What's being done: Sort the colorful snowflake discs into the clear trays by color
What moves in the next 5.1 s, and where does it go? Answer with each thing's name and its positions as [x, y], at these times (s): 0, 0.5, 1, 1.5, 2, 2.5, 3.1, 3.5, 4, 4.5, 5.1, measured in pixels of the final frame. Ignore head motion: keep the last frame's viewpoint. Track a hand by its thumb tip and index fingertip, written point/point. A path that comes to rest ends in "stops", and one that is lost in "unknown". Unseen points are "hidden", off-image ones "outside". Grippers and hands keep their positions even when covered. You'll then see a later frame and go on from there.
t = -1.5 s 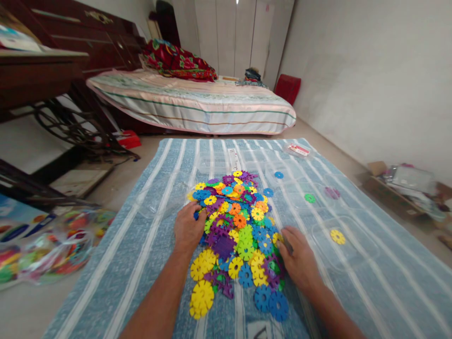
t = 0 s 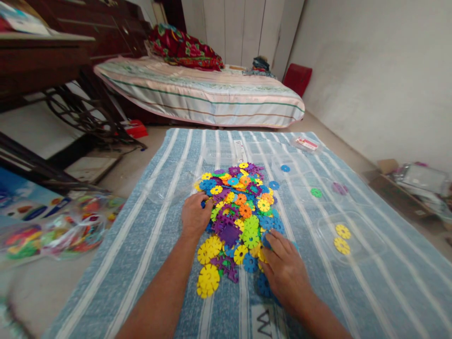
yellow snowflake disc: [263, 254] [341, 232] [343, 245] stops
blue snowflake disc: [281, 291] [281, 291] [278, 284] [303, 186] [292, 165] stops
green snowflake disc: hidden hidden hidden [280, 240] [280, 240] [280, 240] [280, 240] [278, 250] [279, 249] [277, 252] [307, 198]
right hand: [265, 258]/[260, 255] [332, 241]/[332, 235] [283, 290]/[276, 279] [306, 196]/[305, 193] [295, 199]/[297, 199] [294, 210]/[293, 209] [284, 240]/[283, 240] [279, 251]/[286, 255] [286, 240]/[285, 238] [281, 250]/[280, 256] [286, 225]/[287, 218]

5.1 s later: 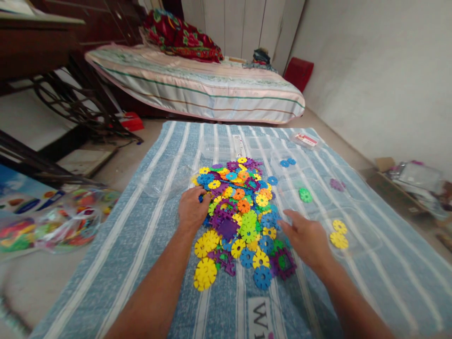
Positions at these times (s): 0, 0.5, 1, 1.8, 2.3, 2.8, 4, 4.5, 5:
blue snowflake disc: [268, 220] [267, 220] [285, 155] [282, 162] stops
yellow snowflake disc: [270, 233] [270, 233] [270, 233] [273, 231] [304, 233] [347, 234] [347, 234] [347, 234] hidden
purple square frame piece: [283, 263] [283, 263] [283, 263] [283, 263] [283, 263] [281, 264] [334, 185] [330, 187] [330, 187]
right hand: [283, 220]/[285, 213] [267, 226]/[270, 225] [292, 166]/[298, 164] [274, 232]/[279, 235] [308, 232]/[313, 239] [287, 257]/[288, 260] [337, 195]/[337, 198] [352, 212]/[359, 213] [331, 216]/[332, 209]

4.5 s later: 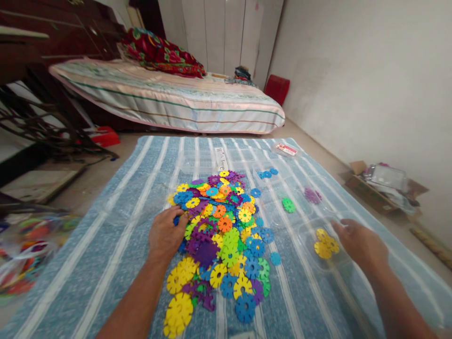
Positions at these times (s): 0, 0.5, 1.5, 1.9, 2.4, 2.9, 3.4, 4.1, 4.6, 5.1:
purple building piece: hidden hidden hidden hidden hidden [224, 239] [229, 238] [326, 193] [322, 203] [322, 203]
orange snowflake disc: [225, 224] [225, 224] [225, 224] [225, 224] [225, 224] [225, 224] [225, 224] [225, 224] [242, 229] [246, 221]
left hand: [186, 215]/[186, 216] [185, 216]/[184, 216] [183, 217]/[183, 218] [183, 217]/[184, 218] [189, 220]/[195, 216] [208, 222]/[213, 216] [217, 229]/[218, 221] [193, 222]/[195, 217] stops
right hand: [334, 221]/[341, 221] [314, 229]/[315, 221] [304, 225]/[293, 223] [271, 197]/[265, 190] [270, 186]/[269, 190] [263, 205]/[260, 201] [234, 253]/[231, 251] [320, 191]/[322, 191] [242, 235]/[245, 229] [249, 225]/[248, 232]

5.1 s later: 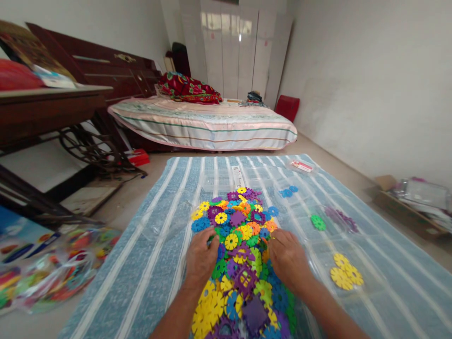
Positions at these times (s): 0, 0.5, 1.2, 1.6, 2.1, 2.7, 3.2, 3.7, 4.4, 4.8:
orange snowflake disc: [268, 239] [263, 170] [261, 182] [261, 182] [261, 182] [261, 182] [261, 182] [261, 182] hidden hidden
orange snowflake disc: [270, 226] [270, 226] [267, 228] [275, 231] [268, 207] [261, 182] [261, 182] [261, 182] hidden hidden
orange snowflake disc: hidden [254, 229] [254, 229] [254, 229] [254, 229] [255, 226] [260, 222] [269, 222] [263, 181] [263, 181]
right hand: [270, 243]/[269, 251] [267, 174]/[270, 179] [275, 233]/[274, 232] [278, 227]/[275, 229] unknown

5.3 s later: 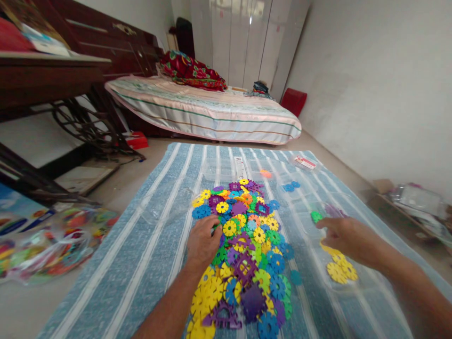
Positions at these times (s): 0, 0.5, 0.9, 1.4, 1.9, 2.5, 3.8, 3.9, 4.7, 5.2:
green snowflake disc: hidden [272, 238] [295, 218] [313, 222] stops
yellow snowflake disc: [272, 223] [272, 223] [272, 223] [270, 222] [277, 228] [339, 260] [339, 260] [339, 260] hidden hidden
yellow snowflake disc: hidden hidden hidden hidden hidden [268, 247] [270, 249] [271, 249] [289, 244] [340, 262]
right hand: [325, 237]/[316, 229] [276, 242]/[275, 243] [302, 224]/[300, 228] [279, 227]/[274, 223] [284, 226]/[283, 232] [283, 261]/[280, 259] [278, 259]/[278, 256] [277, 261]/[277, 256] [295, 245]/[294, 252] [292, 266]/[288, 271]

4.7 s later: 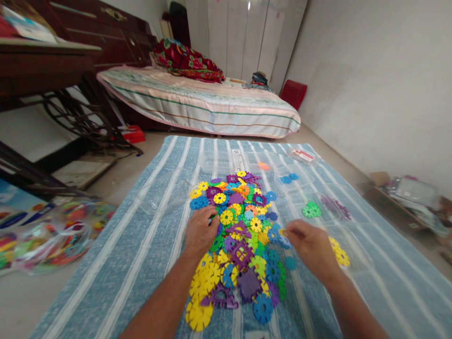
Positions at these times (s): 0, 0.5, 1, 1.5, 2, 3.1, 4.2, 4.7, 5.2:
yellow snowflake disc: [284, 233] [332, 248] stops
small teal disc: hidden hidden hidden hidden [276, 244] [226, 165] stops
right hand: [289, 233]/[288, 239] [286, 253]/[282, 257] [287, 254]/[285, 258] [296, 261]/[287, 265] [288, 250]/[277, 253] [239, 168]/[237, 167] [254, 236]/[252, 241] [241, 249]/[239, 244] [241, 245]/[238, 251]

